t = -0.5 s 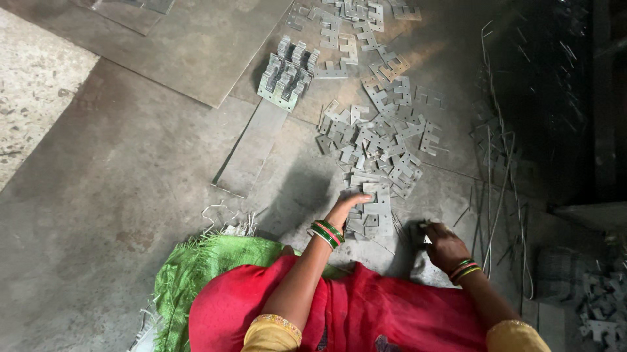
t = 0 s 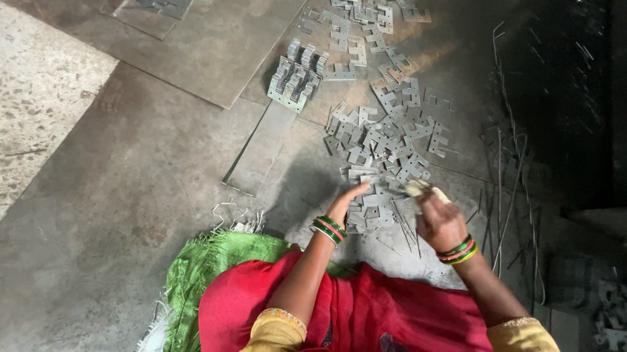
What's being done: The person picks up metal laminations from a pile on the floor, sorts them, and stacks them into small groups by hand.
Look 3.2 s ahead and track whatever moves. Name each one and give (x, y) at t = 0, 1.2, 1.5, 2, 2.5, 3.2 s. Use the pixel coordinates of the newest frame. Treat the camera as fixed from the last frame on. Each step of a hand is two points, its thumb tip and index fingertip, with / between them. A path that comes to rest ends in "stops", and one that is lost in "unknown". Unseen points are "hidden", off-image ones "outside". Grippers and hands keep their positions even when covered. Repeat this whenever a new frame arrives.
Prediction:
bunch of grey metal laminations: (370, 208) (309, 186) (321, 191) (368, 232) (349, 212) (346, 216)
bunch of thin metal pins: (405, 223) (412, 224) (438, 214) (435, 235) stops
left hand: (365, 189)/(372, 186) (305, 182)/(304, 172) (325, 187)/(321, 177) (351, 239)/(363, 211) (334, 177)/(330, 191) (323, 177)/(332, 171)
right hand: (424, 207)/(416, 190) (368, 215)/(366, 205) (412, 217)/(412, 206) (358, 254)/(387, 209) (350, 230)/(375, 197) (338, 237)/(366, 193)

